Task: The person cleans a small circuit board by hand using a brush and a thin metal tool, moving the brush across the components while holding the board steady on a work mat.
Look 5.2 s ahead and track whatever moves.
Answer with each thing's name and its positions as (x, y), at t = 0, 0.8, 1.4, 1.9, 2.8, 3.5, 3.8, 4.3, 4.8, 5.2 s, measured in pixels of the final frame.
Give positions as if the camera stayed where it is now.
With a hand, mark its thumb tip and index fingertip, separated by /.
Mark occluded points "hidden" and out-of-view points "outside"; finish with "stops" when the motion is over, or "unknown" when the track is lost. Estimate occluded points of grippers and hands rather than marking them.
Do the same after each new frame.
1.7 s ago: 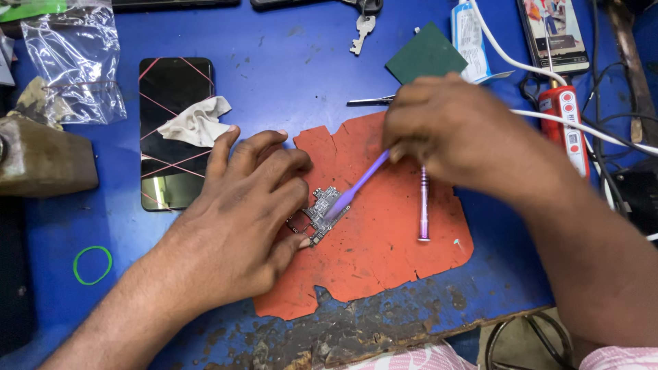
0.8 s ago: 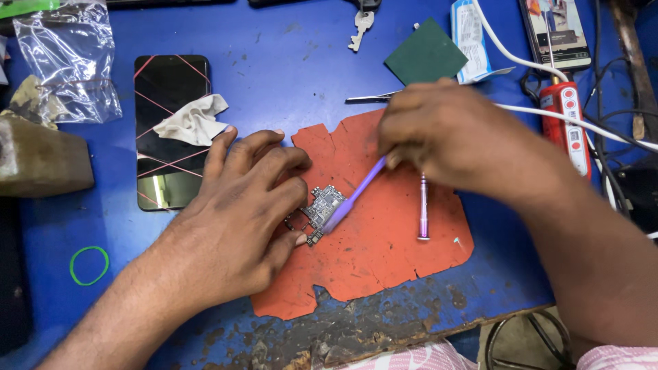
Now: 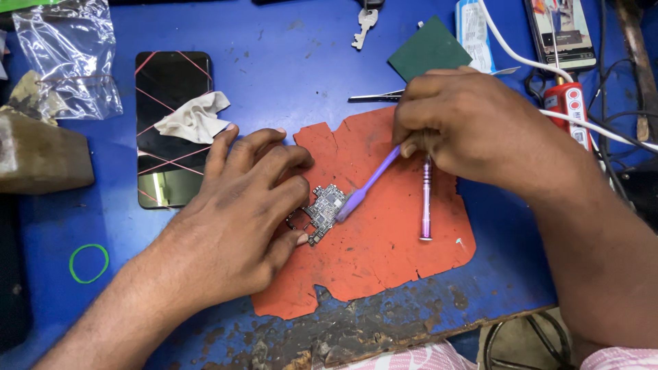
purple toothbrush: (379, 171) (369, 178) (373, 163) (358, 183) (348, 183) (347, 182) (345, 183) (363, 163) (347, 183) (355, 174)
right hand: (408, 148)/(401, 139) (396, 154)/(389, 149) (402, 140)/(400, 133) (393, 156)/(387, 161) (383, 163)/(378, 166) (384, 165)/(378, 164) (383, 165)/(378, 164) (390, 144)/(389, 137) (386, 165)/(380, 163) (386, 157)/(384, 148)

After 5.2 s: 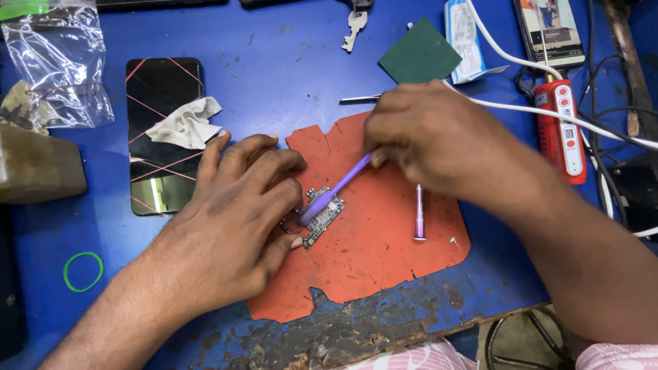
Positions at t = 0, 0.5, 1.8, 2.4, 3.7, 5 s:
purple toothbrush: (350, 176) (345, 181) (357, 178) (360, 181) (356, 159) (339, 179)
left hand: (290, 238)/(291, 207) (292, 241)/(294, 205) (277, 231)/(289, 210) stops
right hand: (380, 158)/(377, 149) (384, 158)/(378, 158) (386, 156)/(378, 151) (387, 159)/(378, 150) (361, 136)/(368, 127) (339, 169)/(355, 144)

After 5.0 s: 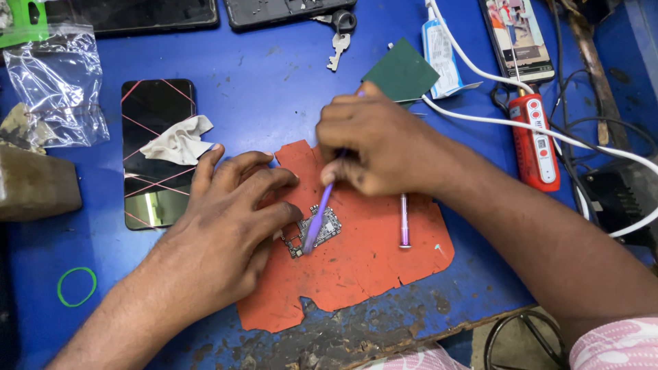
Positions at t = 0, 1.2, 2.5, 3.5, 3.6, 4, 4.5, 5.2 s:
purple toothbrush: (327, 193) (335, 177) (340, 181) (342, 180) (332, 194) (328, 204) (343, 176) (346, 177)
right hand: (327, 183)/(341, 159) (338, 164)/(355, 145) (343, 167)/(356, 145) (342, 169)/(354, 143) (338, 181)/(349, 158) (339, 194)/(345, 172) (346, 167)/(355, 143) (349, 161)/(360, 138)

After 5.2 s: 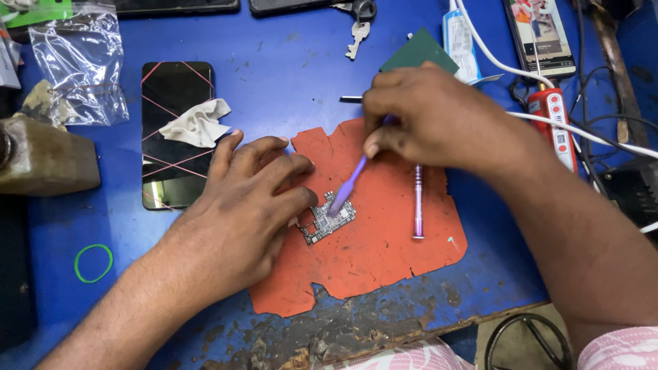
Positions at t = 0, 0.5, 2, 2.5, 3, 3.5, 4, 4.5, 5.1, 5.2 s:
purple toothbrush: (361, 165) (349, 186) (367, 170) (356, 183) (363, 177) (354, 190) (364, 179) (350, 195) (349, 193) (355, 188)
right hand: (365, 150)/(377, 127) (365, 174)/(373, 154) (375, 156)/(387, 133) (368, 175)/(379, 147) (371, 169)/(384, 143) (364, 186)/(379, 154) (371, 172)/(384, 141) (361, 191)/(379, 154) (358, 189)/(374, 154) (365, 183)/(380, 148)

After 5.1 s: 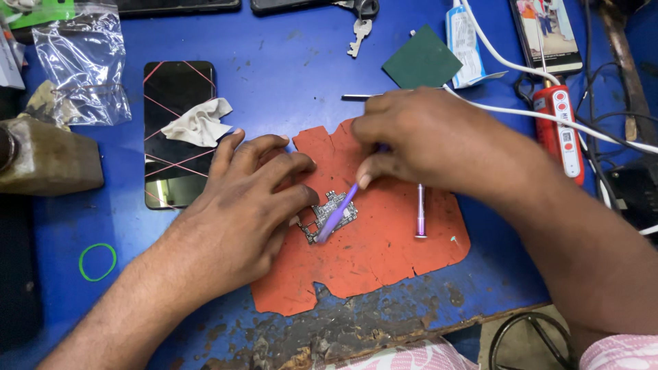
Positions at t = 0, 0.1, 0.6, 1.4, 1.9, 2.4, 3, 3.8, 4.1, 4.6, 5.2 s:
purple toothbrush: (352, 192) (357, 187) (359, 177) (351, 190) (364, 172) (358, 186) (350, 193) (371, 179) (362, 191) (363, 189) (367, 175)
right hand: (361, 188)/(377, 153) (368, 182)/(382, 147) (367, 169)/(381, 139) (362, 184)/(378, 154) (371, 167)/(387, 133) (366, 182)/(385, 149) (363, 187)/(380, 156) (379, 169)/(396, 131) (373, 186)/(391, 145) (378, 183)/(400, 145) (371, 168)/(398, 129)

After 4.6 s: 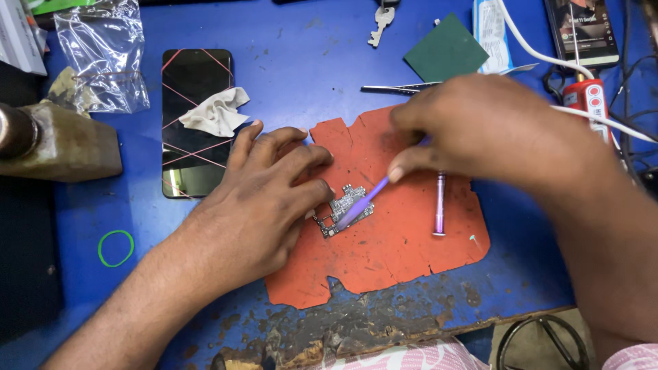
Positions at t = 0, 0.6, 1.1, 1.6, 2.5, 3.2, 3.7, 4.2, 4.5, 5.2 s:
purple toothbrush: (380, 185) (385, 170) (361, 188) (377, 166) (378, 176) (382, 173) (365, 192) (387, 172) (378, 178) (381, 173)
right hand: (396, 179)/(420, 140) (390, 163)/(419, 123) (376, 186)/(396, 143) (390, 160)/(417, 123) (393, 172)/(416, 132) (393, 165)/(418, 125) (379, 188)/(410, 148) (400, 163)/(427, 126) (391, 175)/(412, 134) (394, 163)/(422, 123)

